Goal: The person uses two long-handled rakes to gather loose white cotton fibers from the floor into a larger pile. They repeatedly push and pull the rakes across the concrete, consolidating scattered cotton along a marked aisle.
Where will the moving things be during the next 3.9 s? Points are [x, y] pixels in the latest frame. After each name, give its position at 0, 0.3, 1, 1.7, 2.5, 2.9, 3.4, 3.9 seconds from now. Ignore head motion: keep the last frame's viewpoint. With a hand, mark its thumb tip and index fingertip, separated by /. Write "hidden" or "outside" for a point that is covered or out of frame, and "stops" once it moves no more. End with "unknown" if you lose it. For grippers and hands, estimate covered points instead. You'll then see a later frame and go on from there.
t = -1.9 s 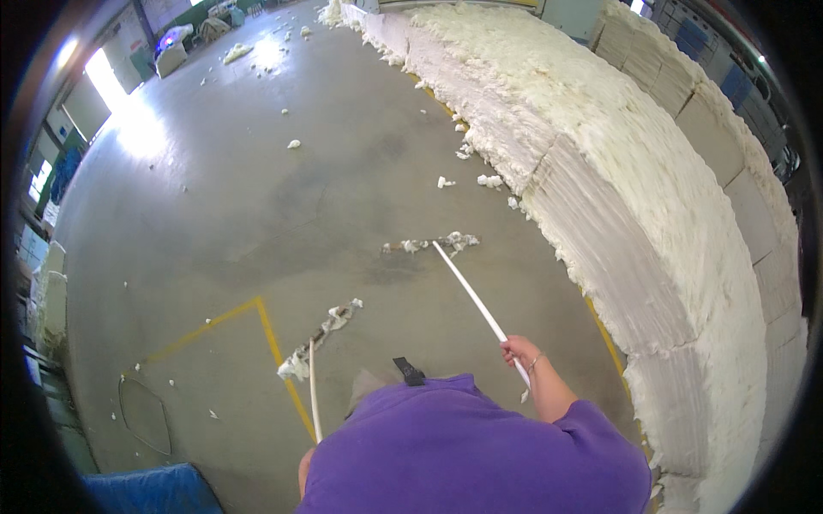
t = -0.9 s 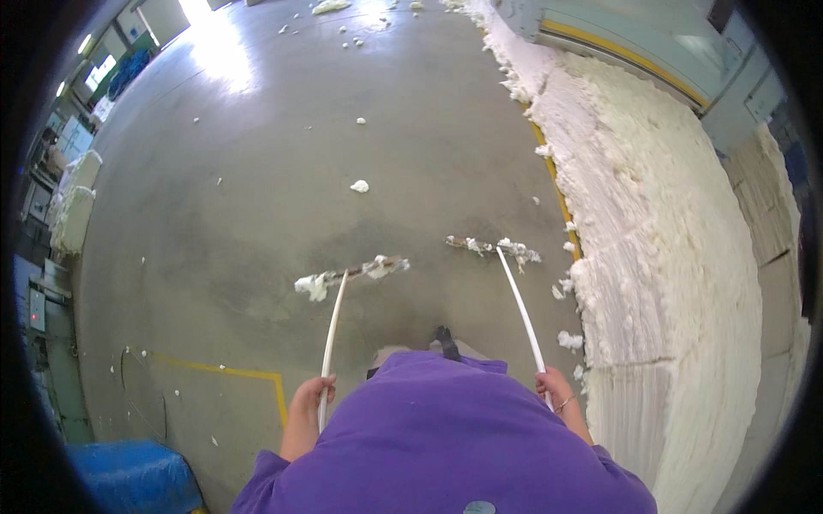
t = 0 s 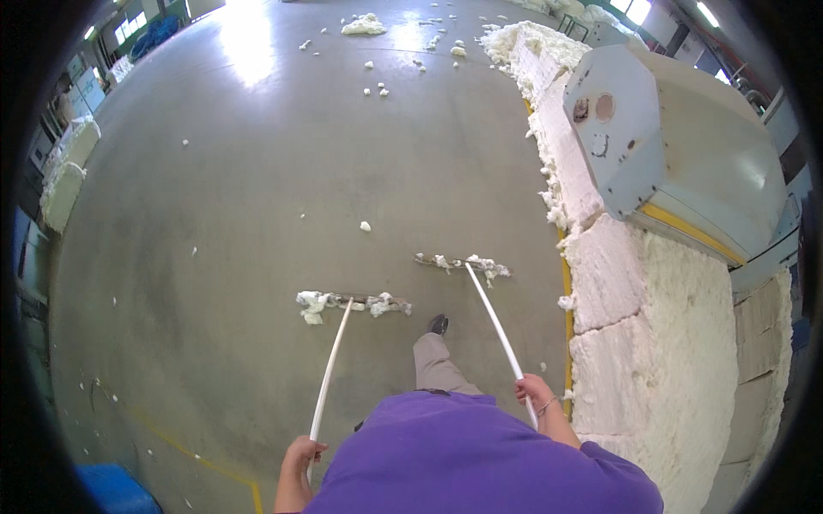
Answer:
long-handled rake with cream handle: [334, 353] [353, 251] [357, 106] [364, 60] [395, 25] [414, 20] [434, 12] [439, 2]
long-handled rake with white handle: [496, 324] [491, 235] [451, 110] [436, 53] [453, 26] [461, 21] [466, 14] [463, 2]
left hand: [325, 446]/[320, 446] [338, 334]/[331, 336] [343, 137]/[339, 138] [357, 76]/[354, 76] [388, 31]/[386, 30] [408, 24]/[406, 24] [429, 16]/[428, 16] [437, 5]/[436, 6]
right hand: [516, 383]/[517, 381] [510, 284]/[511, 284] [464, 138]/[464, 137] [448, 65]/[448, 65] [461, 31]/[461, 31] [469, 26]/[469, 26] [474, 18]/[474, 18] [473, 6]/[472, 6]

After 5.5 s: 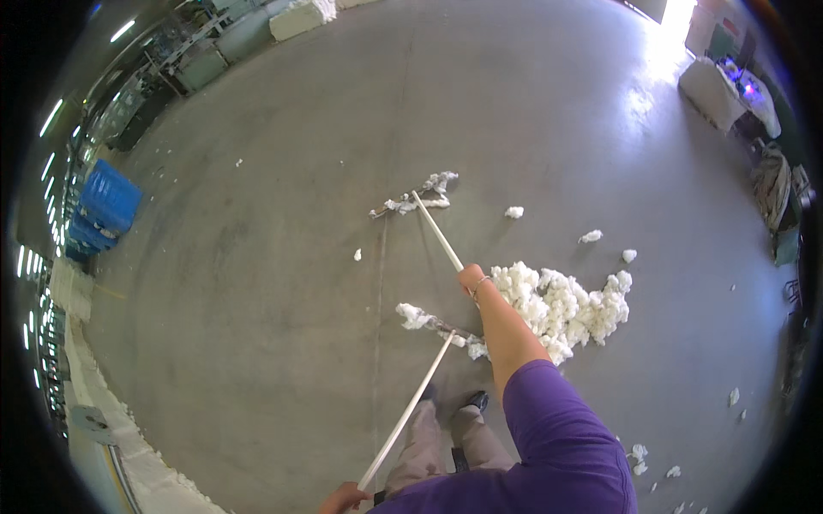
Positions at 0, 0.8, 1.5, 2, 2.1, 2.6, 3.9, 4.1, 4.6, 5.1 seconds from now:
long-handled rake with cream handle: [414, 402] [442, 351] [565, 390] [606, 488] [611, 485] [601, 344] [643, 321] [647, 383] [642, 455] [674, 431]
long-handled rake with white handle: [441, 239] [553, 278] [626, 472] outside outside [687, 352] [659, 438] [630, 505] outside outside
heap of loose white cotton: [556, 308] [564, 302] [610, 406] outside outside [630, 491] [630, 491] [625, 500] outside outside
left hand: [366, 495]/[363, 496] [323, 424]/[316, 416] [450, 404]/[446, 391] [543, 449]/[541, 440] [551, 448]/[548, 437] [510, 350]/[503, 341] [592, 256]/[589, 249] [615, 312]/[613, 304] [650, 370]/[650, 362] [689, 354]/[690, 347]
right hand: [460, 286]/[460, 288] [568, 359]/[564, 357] outside outside outside [661, 420]/[659, 416] [616, 487]/[614, 484] outside outside outside

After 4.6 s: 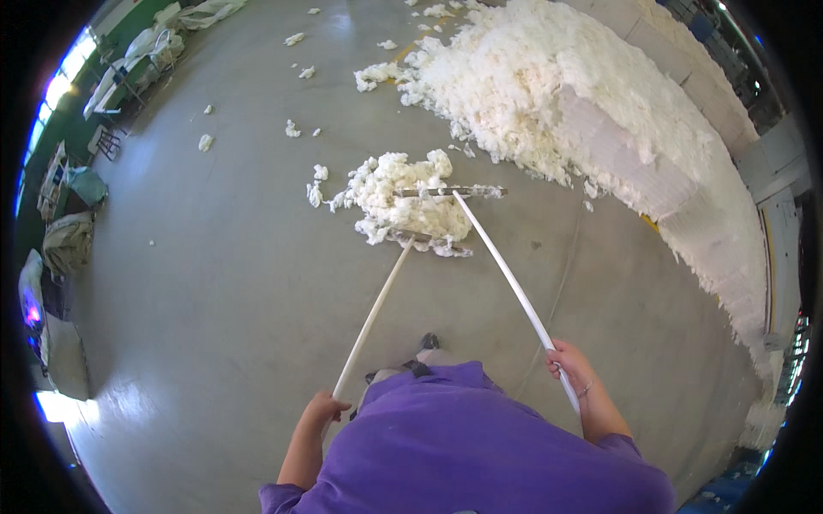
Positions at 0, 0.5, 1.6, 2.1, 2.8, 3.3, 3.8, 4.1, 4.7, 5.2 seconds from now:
long-handled rake with cream handle: [373, 312] [322, 289] [401, 92] [373, 76] [409, 63] [399, 58] [387, 47] [378, 40] [347, 30] [360, 28]
long-handled rake with white handle: [509, 275] [468, 288] [500, 99] [487, 40] [523, 17] [482, 58] [455, 35] [461, 15] [466, 17] [447, 13]
heap of loose white cotton: [405, 199] [408, 189] [470, 76] [454, 86] [469, 71] [470, 60] [466, 55] [463, 66] [447, 68] [461, 75]
left hand: [349, 406]/[343, 407] [296, 382]/[290, 382] [364, 125]/[355, 124] [323, 98]/[318, 98] [369, 71]/[363, 74] [355, 60]/[348, 63] [336, 51]/[334, 51] [325, 43]/[323, 43] [298, 31]/[296, 31] [316, 23]/[316, 23]
right hand: [547, 357]/[545, 354] [508, 369]/[504, 361] [507, 139]/[506, 140] [476, 70]/[478, 73] [520, 38]/[522, 41] [466, 75]/[464, 83] [441, 43]/[439, 47] [441, 25]/[439, 28] [429, 25]/[424, 27] [399, 13]/[391, 16]

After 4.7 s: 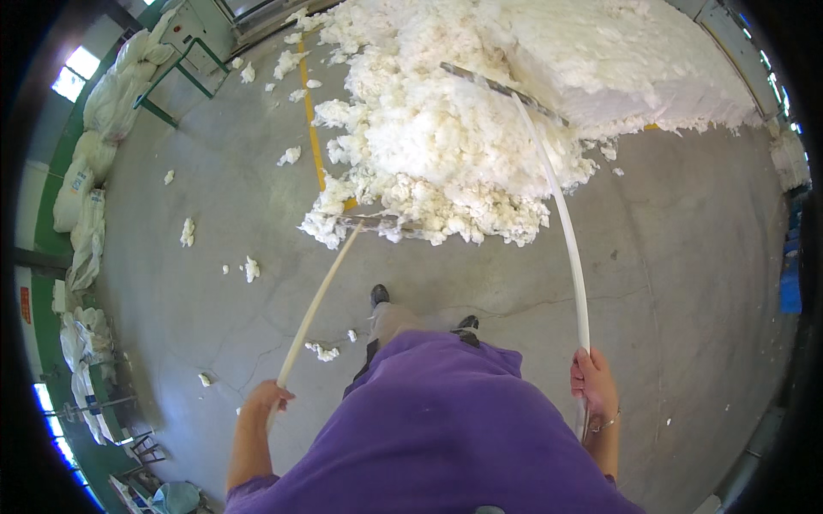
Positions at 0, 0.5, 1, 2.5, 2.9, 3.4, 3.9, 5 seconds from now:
long-handled rake with cream handle: [316, 299] [296, 241] [328, 200] [348, 141] [365, 139] [353, 123] [341, 116] [345, 74]
long-handled rake with white handle: [563, 212] [529, 226] [580, 250] [462, 184] [509, 180] [524, 160] [496, 131] [422, 89]
heap of loose white cotton: [431, 167] [420, 142] [443, 121] [446, 92] [463, 98] [458, 93] [440, 86] [428, 37]
left hand: [292, 395]/[286, 395] [246, 307]/[244, 303] [257, 257]/[255, 255] [303, 157]/[298, 162] [323, 158]/[317, 161] [300, 139]/[295, 140] [300, 131]/[294, 131] [303, 93]/[301, 95]
right hand: [581, 351]/[580, 364] [507, 356]/[497, 369] [559, 296]/[551, 307] [450, 194]/[448, 198] [502, 184]/[503, 186] [512, 170]/[513, 172] [485, 139]/[485, 140] [404, 99]/[408, 104]

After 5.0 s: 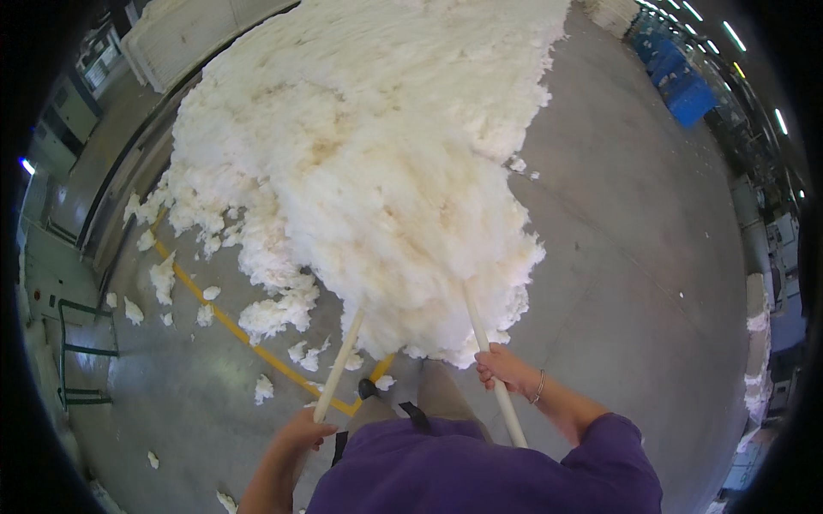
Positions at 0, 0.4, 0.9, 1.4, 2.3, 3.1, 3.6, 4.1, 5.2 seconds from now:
long-handled rake with cream handle: [342, 356] [342, 304] [460, 76] [494, 48] outside outside outside outside outside
long-handled rake with white handle: [478, 329] [530, 269] [596, 110] [573, 64] [571, 18] outside outside outside outside
heap of loose white cotton: [411, 238] [476, 150] [571, 7] outside outside stops
left hand: [337, 428]/[328, 425] [334, 394]/[322, 391] [457, 146]/[446, 143] [502, 83]/[495, 79] [552, 21]/[546, 19] [555, 6]/[551, 5] outside outside outside
right hand: [475, 358]/[482, 359] [523, 291]/[526, 298] [583, 72]/[588, 77] [563, 44]/[564, 47] [562, 4]/[565, 5] outside outside outside outside

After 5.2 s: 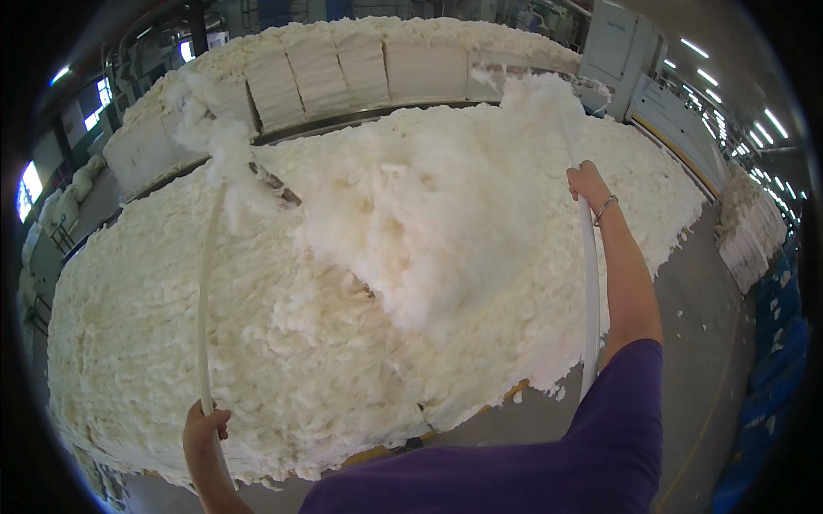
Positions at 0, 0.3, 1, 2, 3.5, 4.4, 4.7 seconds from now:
long-handled rake with cream handle: [204, 283] [226, 299] [162, 459] hidden hidden hidden hidden
long-handled rake with white handle: [583, 203] [554, 172] [318, 265] [93, 464] hidden hidden hidden
left hand: [225, 414]/[215, 407] [249, 418]/[244, 415] outside unknown
right hand: [571, 175]/[575, 183] [561, 194]/[566, 190] [339, 292]/[350, 292] [110, 467]/[112, 463] [113, 493]/[113, 491] [133, 513]/[134, 512] [121, 506]/[120, 505]

